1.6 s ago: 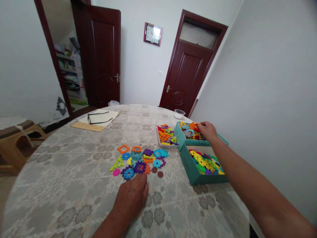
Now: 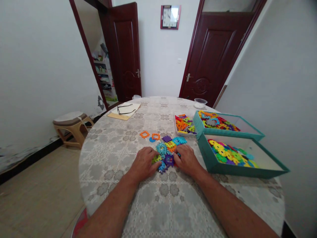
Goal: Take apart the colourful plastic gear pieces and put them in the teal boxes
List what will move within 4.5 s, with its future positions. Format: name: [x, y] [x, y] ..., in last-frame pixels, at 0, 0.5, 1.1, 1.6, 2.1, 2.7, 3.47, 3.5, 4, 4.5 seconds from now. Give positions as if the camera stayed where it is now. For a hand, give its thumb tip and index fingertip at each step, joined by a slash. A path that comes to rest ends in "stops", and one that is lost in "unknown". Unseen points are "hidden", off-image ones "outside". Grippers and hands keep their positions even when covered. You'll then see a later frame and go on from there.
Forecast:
purple square lattice piece: [169, 159] [173, 163] [179, 150] [167, 155] [177, 151] [165, 160] [220, 117] [222, 115] [227, 121] [227, 121]
purple toothed square frame: [163, 168] [163, 168] [163, 168] [163, 168] [164, 167] [164, 161] [219, 119] [221, 117] [230, 124] [230, 124]
left hand: [160, 162]/[160, 156] [161, 166]/[162, 154] [154, 163]/[159, 160] [163, 177]/[163, 164] [164, 172]/[163, 165] [161, 156]/[163, 158] [159, 153]/[159, 156] stops
right hand: [175, 154]/[175, 156] [171, 167]/[171, 157] [177, 151]/[177, 155] [167, 156]/[166, 153] [176, 152]/[174, 147] [164, 164]/[160, 155] [217, 118]/[217, 114] [219, 116]/[220, 112] [207, 129]/[204, 126] [184, 153]/[185, 150]

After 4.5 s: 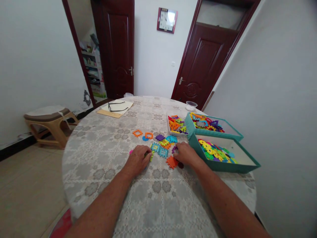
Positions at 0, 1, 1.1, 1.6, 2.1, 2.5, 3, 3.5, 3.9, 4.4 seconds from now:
bunch of turquoise gear pieces: [171, 139] [177, 149] [178, 147] [174, 148] [179, 145] [190, 135] [211, 120] [211, 126] [211, 126] hidden
solid orange square piece: [172, 162] [172, 162] [172, 162] [172, 162] [172, 162] [172, 162] [172, 162] [172, 162] [171, 163] [168, 152]
right hand: [176, 152]/[177, 149] [184, 150]/[180, 146] [185, 147]/[181, 139] [176, 153]/[173, 147] [180, 145]/[178, 141] [193, 133]/[190, 130] [207, 119]/[210, 118] [190, 134]/[188, 131] [171, 169]/[171, 163] [170, 157]/[163, 148]

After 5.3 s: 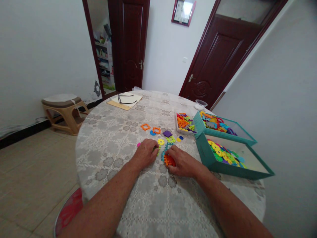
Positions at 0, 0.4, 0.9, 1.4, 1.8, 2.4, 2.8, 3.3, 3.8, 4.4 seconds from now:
solid orange square piece: [169, 161] [169, 165] [167, 170] [167, 171] [166, 162] [170, 152] [171, 155] [212, 120] hidden hidden
orange square lattice piece: [169, 159] [168, 164] [167, 169] [166, 170] [166, 161] [169, 151] [169, 154] [211, 119] hidden hidden
light blue square lattice piece: [164, 156] [164, 158] [162, 161] [162, 162] [161, 160] [164, 153] [165, 153] [208, 118] hidden hidden
light blue square lattice piece: [168, 147] [170, 148] [168, 152] [165, 146] [156, 140] [162, 151] [162, 154] [207, 117] hidden hidden
left hand: [157, 149]/[158, 149] [159, 152]/[162, 149] [162, 152]/[165, 147] [161, 146]/[162, 146] [152, 139]/[153, 139] [161, 148]/[162, 145] [166, 149]/[165, 147] [152, 146]/[154, 142] [152, 154]/[153, 150] [152, 149]/[155, 145]
right hand: [170, 166]/[166, 158] [170, 171]/[164, 161] [168, 177]/[163, 167] [168, 179]/[163, 169] [165, 168]/[164, 159] [167, 157]/[167, 148] [165, 162]/[165, 146] [208, 123]/[210, 114] [221, 124]/[218, 118] [171, 141]/[173, 137]

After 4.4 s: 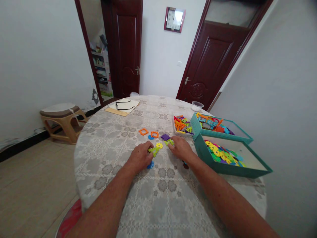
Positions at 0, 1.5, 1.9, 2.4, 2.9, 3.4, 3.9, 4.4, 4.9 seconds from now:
lime green square lattice piece: [154, 151] [213, 119] [226, 117] [212, 125] stops
lime green square lattice piece: [169, 142] [214, 117] [227, 117] [205, 120] hidden hidden hidden hidden hidden
orange square frame: [143, 132] [143, 132] [143, 132] [143, 132] [143, 132] [152, 130] [156, 134] [166, 134] [166, 137]
orange square frame: [155, 134] [155, 134] [155, 134] [155, 134] [155, 134] [155, 134] [157, 136] [167, 136] [167, 138]
left hand: [150, 154]/[153, 149] [150, 143]/[150, 143] [149, 143]/[149, 142] [144, 141]/[145, 141] [142, 139]/[143, 131] [150, 133]/[152, 124] [154, 139]/[157, 133] [167, 138]/[165, 135] [165, 141]/[165, 139]
right hand: [170, 145]/[171, 140] [213, 120]/[213, 120] [224, 121]/[223, 120] [200, 131]/[196, 129] [171, 165]/[167, 166] [168, 171]/[164, 172] [166, 173]/[164, 174] [165, 174]/[164, 174] [174, 160]/[170, 157]

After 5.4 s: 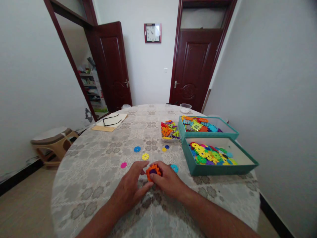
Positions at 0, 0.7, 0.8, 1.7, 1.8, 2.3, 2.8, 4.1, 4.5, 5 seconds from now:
blue round slotted gear: [133, 178] [133, 176] [134, 172] [129, 169] [131, 171] [146, 182] [160, 177] [155, 181] [150, 168] [156, 176]
turquoise round gear: [174, 169] [174, 169] [174, 169] [170, 179] [169, 179] [168, 176] [163, 177] [157, 181] [151, 167] [158, 175]
left hand: [149, 180]/[150, 164] [134, 178]/[136, 173] [133, 176]/[135, 174] [128, 172]/[131, 168] [130, 173]/[133, 170] [145, 182]/[149, 181] [157, 180]/[162, 170] [154, 183]/[153, 182] [149, 170]/[148, 171] [155, 178]/[155, 179]
right hand: [153, 176]/[150, 171] [205, 119]/[208, 115] [208, 120]/[212, 115] [172, 176]/[170, 176] [170, 176]/[169, 174] [170, 181]/[171, 179] [166, 181]/[166, 182] [162, 178]/[158, 175] [159, 175]/[158, 169] [159, 166]/[150, 178]

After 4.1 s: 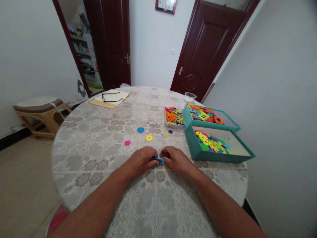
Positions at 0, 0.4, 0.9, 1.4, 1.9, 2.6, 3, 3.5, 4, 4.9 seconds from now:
blue round slotted gear: [158, 160] [155, 148] [161, 155] [167, 154] [209, 141] hidden hidden hidden hidden hidden
turquoise round gear: [160, 161] [158, 148] [163, 155] [169, 153] [210, 140] hidden hidden hidden hidden hidden
small pink disc: [127, 143] [127, 143] [127, 143] [127, 143] [128, 143] [133, 142] [143, 144] stops
small dark blue disc: [170, 132] [170, 132] [170, 132] [170, 132] [170, 132] [170, 132] [170, 131] [168, 135] [161, 136] [149, 140]
small yellow disc: [168, 134] [168, 134] [168, 134] [168, 134] [168, 134] [168, 134] [168, 134] [167, 136] [160, 137] hidden
left hand: [158, 162]/[156, 161] [155, 149]/[153, 150] [160, 157]/[159, 158] [154, 150]/[156, 149] [124, 141]/[123, 138] [133, 143]/[133, 143] [142, 145]/[143, 145] [143, 145]/[145, 145] [143, 145]/[145, 143] [142, 145]/[144, 139]
right hand: [165, 158]/[161, 156] [163, 155]/[162, 150] [164, 147]/[156, 157] [166, 154]/[162, 150] [213, 136]/[211, 127] [173, 142]/[170, 137] [171, 133]/[170, 131] [169, 136]/[168, 132] [161, 137]/[160, 133] [151, 142]/[149, 137]

